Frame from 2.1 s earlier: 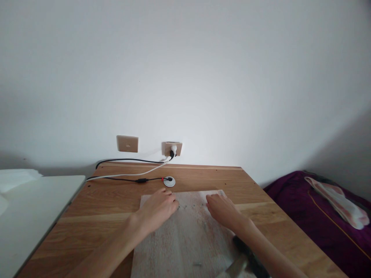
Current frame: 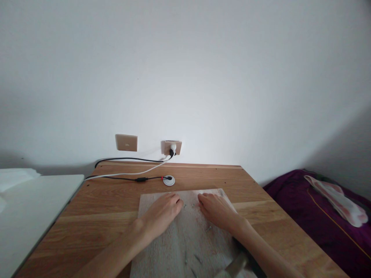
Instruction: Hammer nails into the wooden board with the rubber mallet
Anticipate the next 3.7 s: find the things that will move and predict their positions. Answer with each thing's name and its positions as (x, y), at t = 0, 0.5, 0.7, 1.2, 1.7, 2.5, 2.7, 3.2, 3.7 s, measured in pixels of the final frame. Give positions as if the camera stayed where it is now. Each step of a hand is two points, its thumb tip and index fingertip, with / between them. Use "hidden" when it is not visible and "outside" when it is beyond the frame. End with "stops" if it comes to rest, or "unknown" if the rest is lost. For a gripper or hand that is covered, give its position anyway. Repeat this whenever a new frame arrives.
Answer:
left hand: (176, 205)/(178, 211) (178, 206)/(178, 208) (182, 205)/(178, 205) (185, 209)/(187, 209) (180, 206)/(189, 209) (184, 205)/(186, 210) (185, 204)/(185, 209) (190, 206)/(188, 207) (203, 219)/(202, 221)
right hand: (199, 208)/(202, 206) (202, 231)/(202, 231) (198, 213)/(201, 217) (191, 208)/(196, 207) (192, 208)/(193, 205) (203, 248)/(195, 248) (203, 239)/(198, 240) (200, 225)/(198, 229) (209, 231)/(197, 216)

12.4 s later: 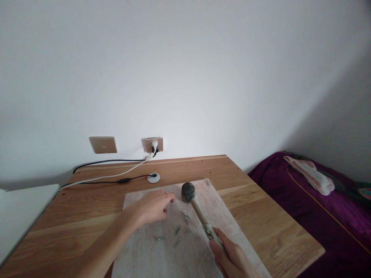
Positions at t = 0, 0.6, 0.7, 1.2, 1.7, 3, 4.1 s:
rubber mallet with wooden handle: (199, 213) (209, 208) (198, 211) (233, 204) (226, 204) (220, 214) (222, 216)
pale wooden board: (177, 231) (177, 231) (177, 231) (177, 231) (177, 228) (169, 236) (169, 236)
left hand: (160, 211)/(173, 206) (161, 211)/(173, 205) (160, 211)/(173, 205) (161, 208)/(172, 206) (164, 187)/(169, 189) (182, 198)/(184, 198) (194, 200)/(197, 202)
right hand: (213, 242)/(211, 228) (221, 229)/(218, 225) (212, 236)/(208, 231) (236, 219)/(240, 235) (235, 223)/(230, 221) (231, 241)/(224, 232) (232, 239)/(224, 228)

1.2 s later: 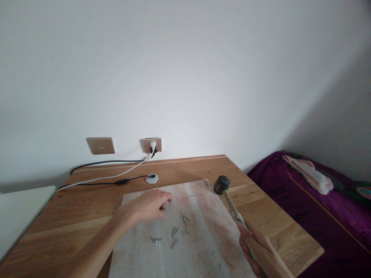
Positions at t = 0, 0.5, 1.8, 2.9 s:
rubber mallet with wooden handle: (231, 205) (225, 205) (219, 215) (220, 217)
pale wooden board: (176, 231) (175, 230) (167, 239) (167, 239)
left hand: (159, 210)/(170, 207) (162, 188)/(167, 190) (180, 199)/(182, 199) (193, 201)/(196, 203)
right hand: (234, 220)/(239, 236) (234, 224)/(229, 221) (230, 243)/(224, 233) (231, 240)/(223, 229)

